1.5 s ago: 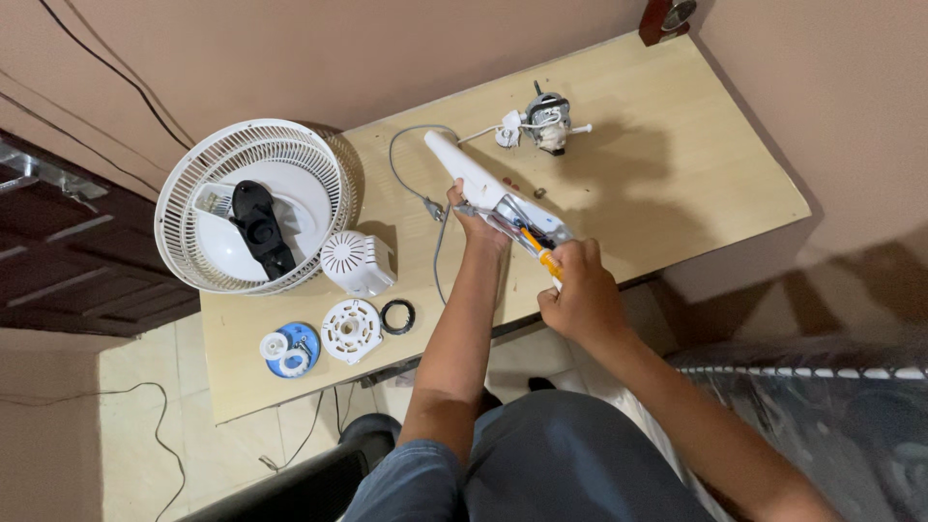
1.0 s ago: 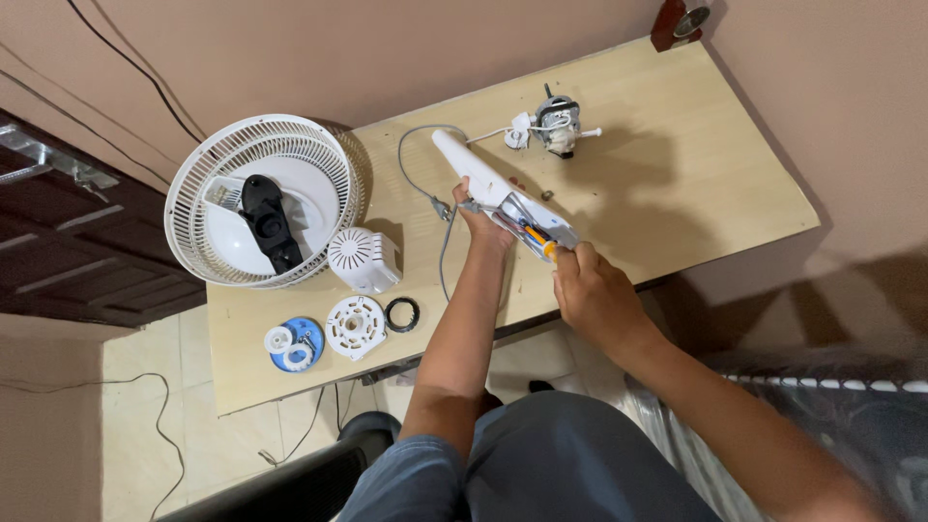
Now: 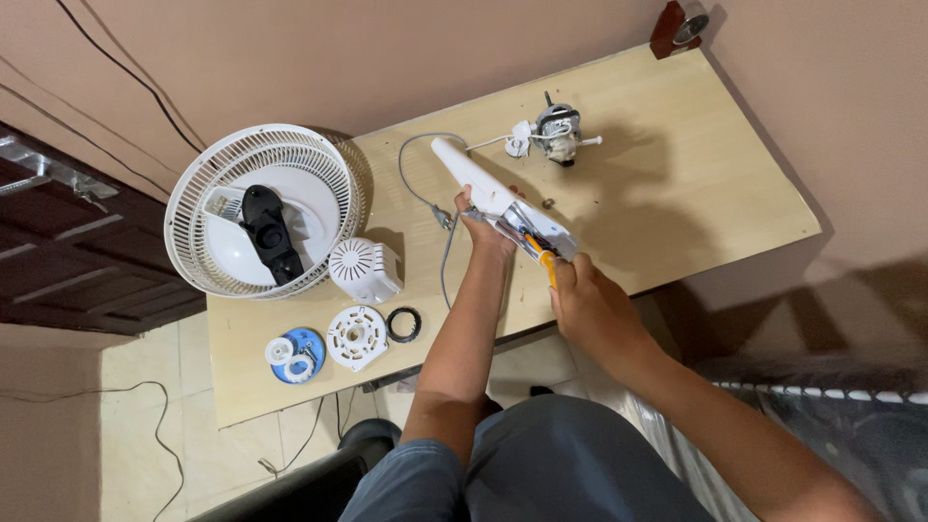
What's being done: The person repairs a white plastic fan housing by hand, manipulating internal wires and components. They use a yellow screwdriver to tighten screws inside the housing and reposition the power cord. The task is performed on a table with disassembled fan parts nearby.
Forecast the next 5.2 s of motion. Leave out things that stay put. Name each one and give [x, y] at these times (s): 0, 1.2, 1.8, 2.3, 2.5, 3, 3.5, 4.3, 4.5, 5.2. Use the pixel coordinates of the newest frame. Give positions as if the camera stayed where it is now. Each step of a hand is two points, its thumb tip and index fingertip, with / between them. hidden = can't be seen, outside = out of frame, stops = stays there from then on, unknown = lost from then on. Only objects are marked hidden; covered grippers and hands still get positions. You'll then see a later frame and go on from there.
white plastic fan housing: [499, 202] [493, 208] [494, 226] [486, 225] [491, 225] [496, 212] [499, 215] [492, 228] stops
yellow screwdriver: [547, 258] [589, 251] [593, 236] [574, 231] [572, 233] [585, 243] [581, 236] [574, 226] stops
left hand: [464, 187]/[495, 181] [457, 183]/[492, 182] [447, 191]/[485, 187] [434, 192]/[476, 180] [442, 188]/[476, 177] [441, 183]/[473, 171] [436, 186]/[477, 172] [510, 253]/[505, 238] stops
right hand: [551, 293]/[562, 269] [638, 271]/[630, 269] [615, 265]/[618, 245] [597, 255]/[594, 232] [594, 258]/[592, 233] [585, 256]/[598, 226] [542, 245]/[549, 223] [538, 267]/[544, 246] stops

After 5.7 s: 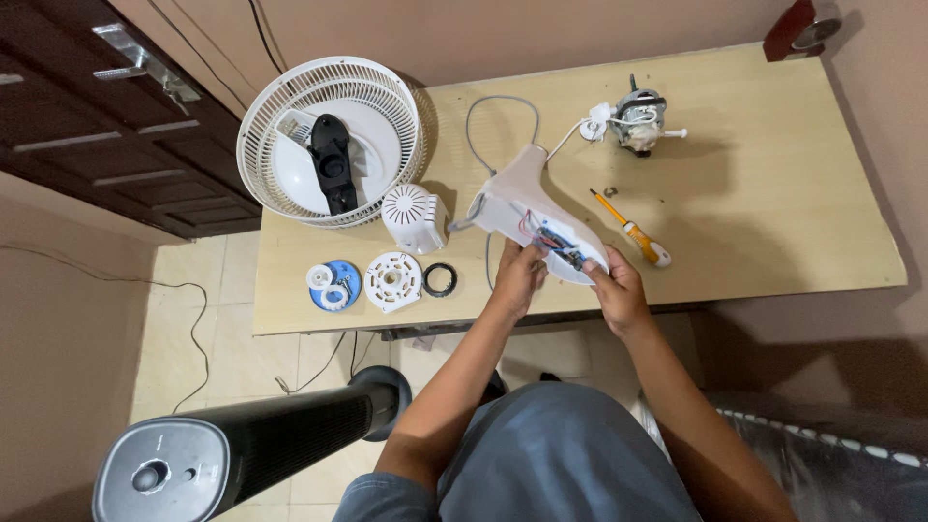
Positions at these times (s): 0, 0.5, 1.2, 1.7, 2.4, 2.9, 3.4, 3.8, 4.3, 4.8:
left hand: [547, 247]/[536, 225] [550, 229]/[526, 233] [539, 234]/[526, 243] [535, 257]/[524, 265] [532, 263]/[543, 265] [558, 251]/[558, 261] [546, 249]/[551, 257] [538, 250]/[546, 258] [536, 256]/[547, 263] [534, 261]/[545, 267]
right hand: [589, 264]/[583, 245] [583, 275]/[582, 264] [581, 281]/[579, 264] [578, 279]/[578, 262] [582, 280]/[583, 261] [575, 280]/[579, 261] [572, 280]/[583, 257] [572, 277]/[576, 240] [576, 281]/[580, 242] [568, 281]/[576, 249]

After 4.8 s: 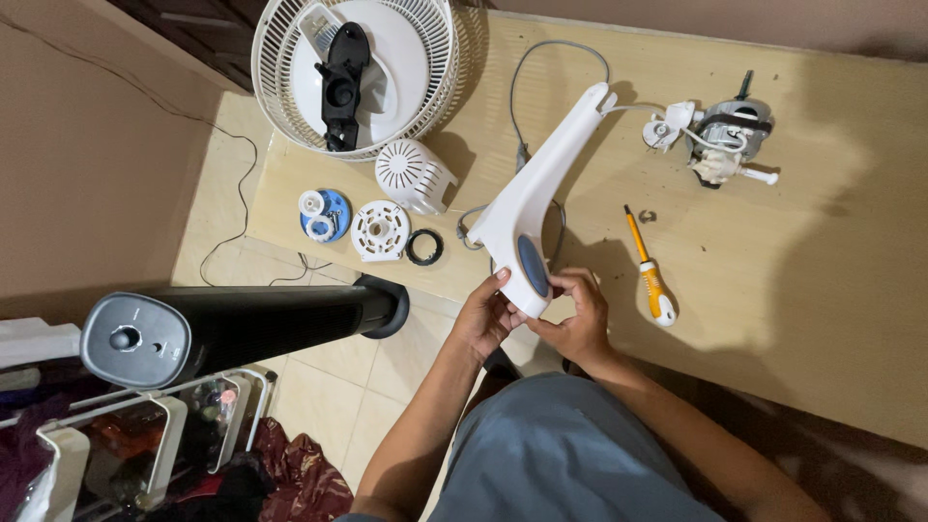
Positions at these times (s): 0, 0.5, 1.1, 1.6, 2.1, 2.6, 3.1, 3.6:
white plastic fan housing: [525, 204] [524, 204] [523, 208] [521, 207] [520, 214] [507, 189] [513, 204] [562, 217]
left hand: [502, 270]/[524, 271] [502, 270]/[525, 272] [502, 271]/[525, 276] [503, 272]/[524, 274] [519, 273]/[527, 278] [541, 274]/[515, 268] [543, 313]/[500, 274] [453, 134]/[478, 120]
right hand: [529, 310]/[550, 279] [527, 311]/[548, 271] [530, 305]/[547, 270] [526, 306]/[548, 285] [534, 307]/[553, 268] [547, 297]/[548, 255] [575, 250]/[540, 240] [626, 241]/[571, 220]

